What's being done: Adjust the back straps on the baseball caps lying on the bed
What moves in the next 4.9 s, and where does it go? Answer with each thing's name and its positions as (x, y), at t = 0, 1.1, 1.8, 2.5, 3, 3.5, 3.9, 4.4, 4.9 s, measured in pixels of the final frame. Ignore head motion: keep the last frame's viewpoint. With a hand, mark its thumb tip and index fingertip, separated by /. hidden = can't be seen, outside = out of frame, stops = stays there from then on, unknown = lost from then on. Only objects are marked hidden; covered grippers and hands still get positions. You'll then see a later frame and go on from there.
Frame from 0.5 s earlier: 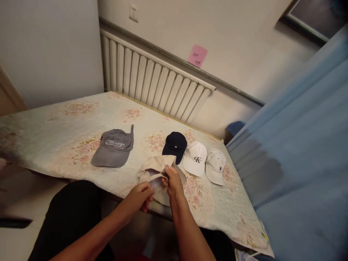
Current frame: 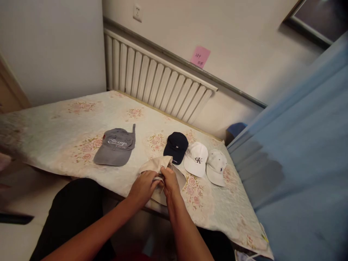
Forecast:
beige baseball cap: (160, 173) (156, 181) (156, 181) (162, 178) (169, 175) (174, 170) (173, 169) (171, 169) (176, 175)
left hand: (158, 180)/(159, 179) (149, 175)/(150, 168) (149, 172)/(150, 166) (149, 153)/(147, 156) (162, 145)/(160, 148) (179, 180)/(177, 181) (182, 169)/(188, 174) (173, 163)/(172, 164) (168, 175)/(172, 169)
right hand: (161, 167)/(160, 169) (164, 166)/(162, 164) (159, 171)/(161, 166) (174, 159)/(176, 157) (188, 161)/(187, 160) (187, 169)/(188, 167) (183, 174)/(183, 172) (176, 181)/(172, 180) (190, 179)/(192, 169)

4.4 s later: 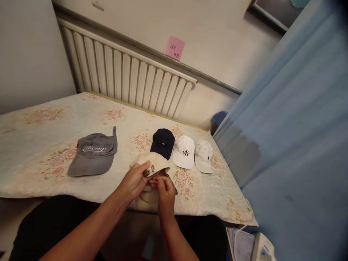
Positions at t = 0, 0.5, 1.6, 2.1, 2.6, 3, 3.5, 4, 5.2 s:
beige baseball cap: (153, 168) (159, 173) (160, 176) (162, 179) (168, 183) (160, 184) (163, 184) (167, 184) (157, 172)
left hand: (154, 162)/(154, 162) (150, 175)/(154, 168) (138, 177)/(147, 174) (132, 172)/(145, 168) (135, 174)/(147, 171) (134, 178)/(144, 179) (133, 173)/(144, 167) (132, 176)/(134, 173) (132, 182)/(132, 183)
right hand: (160, 179)/(156, 179) (174, 175)/(175, 164) (180, 175)/(175, 169) (182, 183)/(177, 175) (184, 191)/(182, 183) (186, 182)/(177, 179) (183, 181)/(176, 178) (188, 178)/(178, 176) (177, 164)/(171, 160)

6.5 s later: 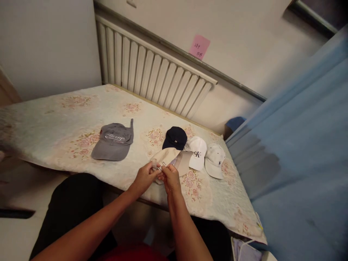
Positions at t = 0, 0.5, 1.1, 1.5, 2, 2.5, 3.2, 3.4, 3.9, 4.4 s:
left hand: (161, 170)/(160, 167) (160, 169)/(159, 170) (157, 168)/(156, 173) (161, 177)/(159, 184) (161, 178)/(158, 186) (161, 178)/(159, 186) (160, 178)/(159, 184) (161, 177)/(158, 184) (161, 175)/(160, 183) (162, 174)/(160, 183)
right hand: (162, 166)/(164, 169) (164, 170)/(168, 160) (164, 170)/(165, 171) (167, 169)/(168, 169) stops

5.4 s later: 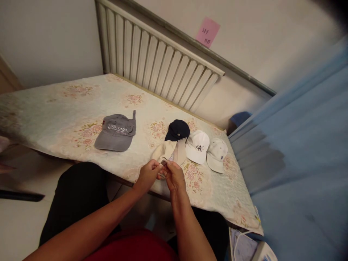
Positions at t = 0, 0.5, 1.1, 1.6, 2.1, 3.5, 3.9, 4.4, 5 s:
left hand: (163, 165)/(161, 169) (164, 172)/(164, 171) (162, 168)/(159, 171) (163, 173)/(162, 174) unknown
right hand: (167, 162)/(167, 164) (171, 160)/(170, 166) (169, 162)/(166, 167) (169, 164)/(167, 169) (169, 165)/(170, 172) (166, 167)/(167, 166) stops

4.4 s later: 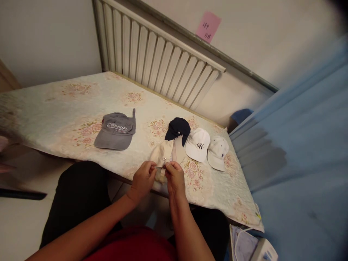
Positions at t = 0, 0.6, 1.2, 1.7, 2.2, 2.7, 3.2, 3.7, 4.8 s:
beige baseball cap: (166, 155) (167, 155) (167, 154) (166, 155) (167, 155) (167, 155) (166, 156) (165, 157) (179, 147)
left hand: (156, 169)/(157, 167) (157, 168)/(161, 165) (162, 166)/(160, 166) (163, 168)/(162, 169) (161, 165)/(162, 168) (161, 163)/(160, 168) (159, 166)/(158, 171) (156, 170)/(156, 175) (166, 147)/(169, 146)
right hand: (167, 163)/(168, 167) (167, 163)/(167, 166) (164, 163)/(163, 166) (165, 163)/(165, 165) (167, 164)/(165, 165) (163, 167)/(164, 166) (164, 168)/(167, 164) (165, 168)/(167, 166) (185, 148)/(186, 144)

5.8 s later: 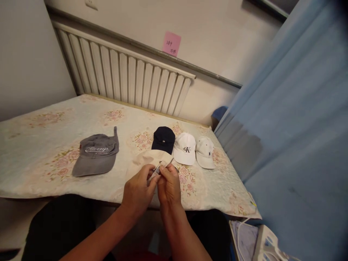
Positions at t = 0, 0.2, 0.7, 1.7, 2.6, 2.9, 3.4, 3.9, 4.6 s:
beige baseball cap: (156, 163) (154, 164) (151, 165) (152, 168) (154, 172) (159, 175) (158, 177) stops
left hand: (157, 175)/(155, 170) (157, 172)/(152, 170) (154, 174)/(152, 170) (153, 176)/(152, 170) (154, 179)/(153, 173) (155, 178)/(154, 173) (153, 177)/(154, 170) (154, 181)/(153, 173) (152, 181)/(150, 173)
right hand: (161, 166)/(163, 165) (158, 168)/(161, 168) (162, 162)/(160, 160) (160, 173)/(163, 169) (156, 184)/(155, 169) (157, 181)/(156, 170) (156, 178)/(158, 173) (155, 179)/(156, 172) (154, 179)/(155, 174)

